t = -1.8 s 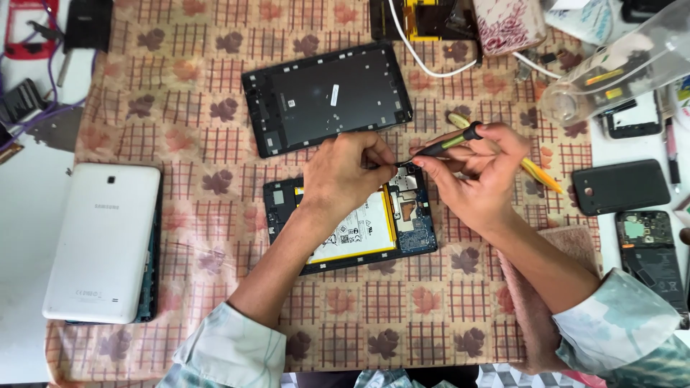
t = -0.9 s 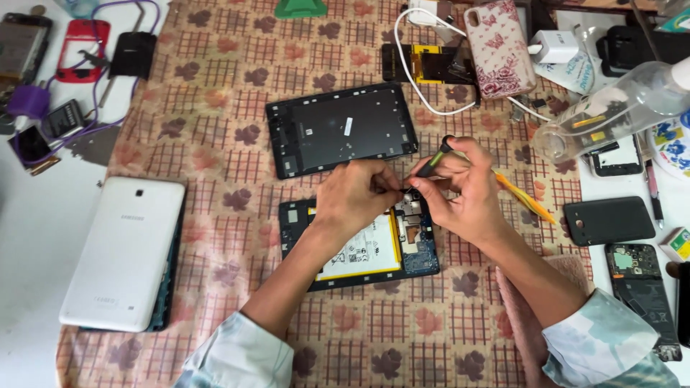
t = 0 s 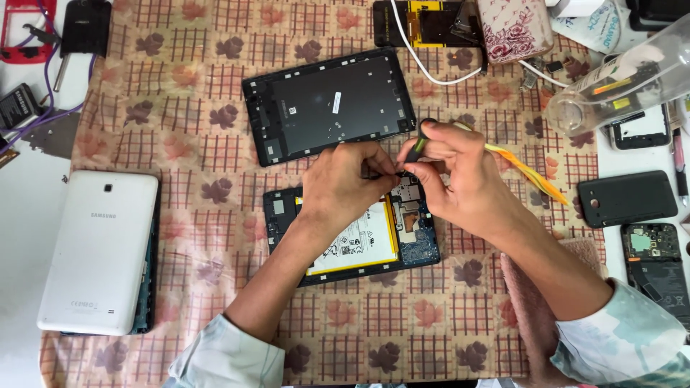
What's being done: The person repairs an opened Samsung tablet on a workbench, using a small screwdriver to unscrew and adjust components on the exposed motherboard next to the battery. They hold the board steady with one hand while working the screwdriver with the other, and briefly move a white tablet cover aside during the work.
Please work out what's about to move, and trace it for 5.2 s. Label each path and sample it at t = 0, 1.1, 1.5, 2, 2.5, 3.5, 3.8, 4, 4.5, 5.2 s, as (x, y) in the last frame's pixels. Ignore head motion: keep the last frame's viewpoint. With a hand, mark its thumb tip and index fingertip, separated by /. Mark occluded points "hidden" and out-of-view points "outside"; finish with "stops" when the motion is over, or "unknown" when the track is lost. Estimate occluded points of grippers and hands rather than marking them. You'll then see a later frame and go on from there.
small black and green screwdriver: (416, 149) (425, 139) (427, 138) (426, 137) (432, 136) (425, 144) (434, 139) (448, 123) (455, 120) (457, 118)
left hand: (395, 182)/(389, 175) (391, 179)/(387, 174) (393, 180)/(387, 174) (393, 179)/(388, 173) (391, 157)/(394, 148) (397, 191)/(393, 174) (396, 192)/(395, 173) (398, 181)/(399, 171) (389, 165)/(387, 164) (394, 167)/(388, 165)
right hand: (413, 162)/(434, 128) (414, 162)/(445, 116) (417, 158)/(448, 115) (415, 158)/(445, 113) (419, 156)/(455, 112) (410, 161)/(443, 117) (417, 148)/(461, 104) (430, 132)/(483, 90) (431, 134)/(488, 88) (436, 129)/(497, 86)

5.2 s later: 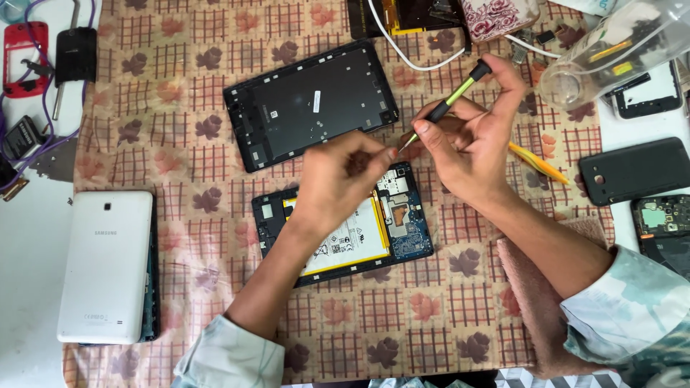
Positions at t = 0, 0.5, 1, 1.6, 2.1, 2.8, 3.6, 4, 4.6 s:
small black and green screwdriver: (444, 106) (439, 130) (436, 144) (427, 153) (438, 134) (418, 154) (463, 118) (458, 140) (456, 167)
left hand: (385, 161)/(380, 160) (358, 135)/(350, 133) (350, 125)/(338, 134) (351, 125)/(335, 134) (357, 131)/(335, 141) (355, 132)/(329, 142) (357, 131)/(355, 118) (379, 154)/(364, 125) (358, 138)/(368, 138)
right hand: (424, 119)/(483, 69) (417, 135)/(479, 112) (419, 149)/(476, 146) (411, 160)/(462, 162) (426, 138)/(478, 130) (405, 159)/(437, 176) (442, 126)/(499, 90) (442, 149)/(496, 113) (440, 177)/(490, 167)

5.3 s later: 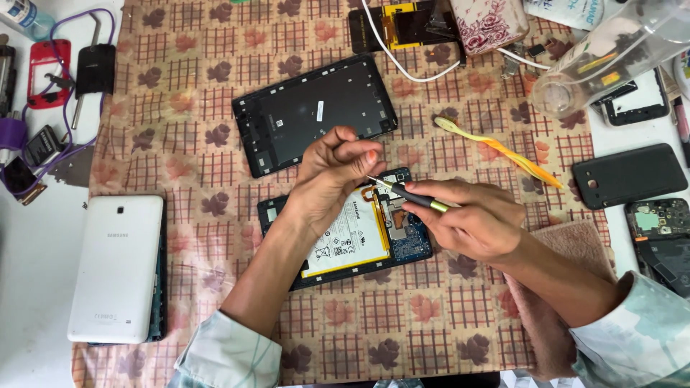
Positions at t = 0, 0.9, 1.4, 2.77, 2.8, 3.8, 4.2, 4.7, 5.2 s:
small black and green screwdriver: (420, 199) (401, 188) (401, 188) (436, 141) (434, 143) (437, 168) (441, 145) (440, 150) (439, 154)
left hand: (370, 155)/(357, 144) (345, 159)/(334, 146) (348, 160)/(332, 147) (373, 156)/(348, 143) (371, 156)/(347, 142) (358, 164)/(328, 110) (362, 169)/(335, 116) (363, 169)/(338, 120) (365, 170)/(340, 121)
right hand: (414, 214)/(445, 217) (419, 209)/(419, 203) (417, 205)/(416, 196) (441, 152)/(434, 130) (439, 152)/(431, 131) (432, 172)/(432, 159) (446, 143)/(436, 139) (444, 147)/(435, 143) (437, 155)/(435, 149)

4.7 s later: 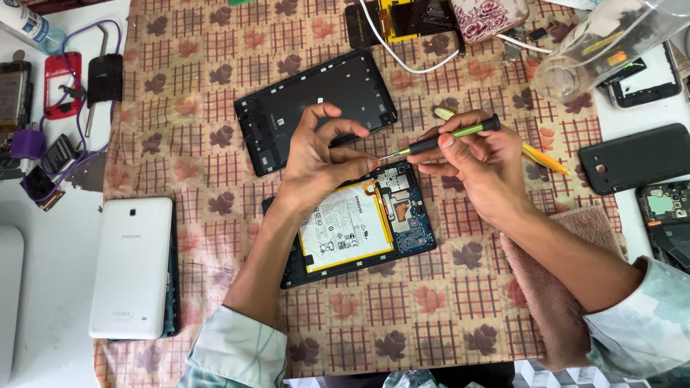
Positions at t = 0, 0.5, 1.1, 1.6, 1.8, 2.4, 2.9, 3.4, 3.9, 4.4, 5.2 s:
small black and green screwdriver: (442, 139) (441, 143) (454, 134) (458, 129) (457, 135) (438, 150) (436, 152) (434, 152) (424, 148) (401, 126) (406, 131)
left hand: (366, 162)/(339, 114) (368, 163)/(341, 115) (378, 166)/(347, 117) (365, 156)/(350, 108) (364, 160)/(357, 132) (384, 172)/(378, 142) (384, 171)/(379, 143) stops
right hand: (446, 135)/(437, 132) (440, 144)/(437, 138) (437, 146)/(486, 99) (444, 138)/(486, 95) (440, 146)/(483, 109) (428, 159)/(459, 123) (428, 161)/(457, 125) (426, 159)/(454, 119) (415, 159)/(444, 123) (403, 146)/(411, 83) (400, 151)/(416, 100)

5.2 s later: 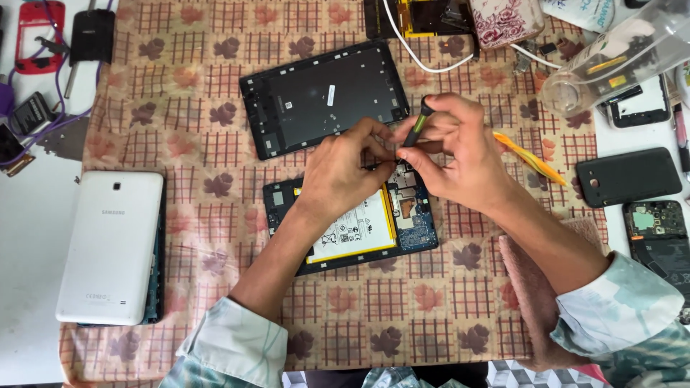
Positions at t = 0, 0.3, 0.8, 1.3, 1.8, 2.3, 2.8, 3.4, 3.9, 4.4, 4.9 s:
small black and green screwdriver: (415, 130) (405, 132) (409, 129) (393, 143) (397, 127) (383, 136) (386, 131) (384, 124) (388, 121) (396, 124) (391, 134)
left hand: (390, 167)/(386, 137) (388, 168)/(383, 133) (388, 169)/(383, 137) (389, 168)/(377, 136) (387, 170)/(377, 140) (385, 171)/(374, 142) (384, 173)/(374, 141) (385, 172)/(371, 139) (387, 170)/(375, 135) (388, 170)/(379, 136) (387, 169)/(374, 144)
right hand: (405, 149)/(431, 101) (399, 150)/(415, 103) (405, 142)/(425, 102) (396, 156)/(400, 126) (402, 147)/(413, 102) (393, 153)/(386, 107) (382, 156)/(390, 108) (380, 149)/(384, 97) (387, 144)/(393, 97) (399, 153)/(412, 103) (392, 156)/(394, 108)

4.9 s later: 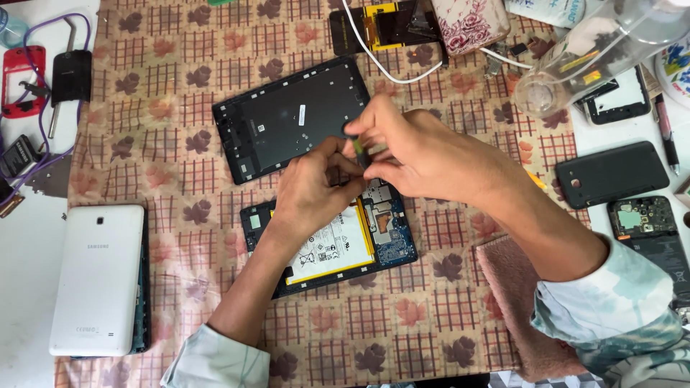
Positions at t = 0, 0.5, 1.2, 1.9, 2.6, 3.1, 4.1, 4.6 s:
right hand: (365, 172)/(360, 126) (364, 158)/(365, 117) (368, 162)/(373, 117) (367, 168)/(378, 116) (370, 169)/(381, 121) (365, 160)/(367, 112) (368, 162)/(366, 116) (366, 165)/(369, 119)

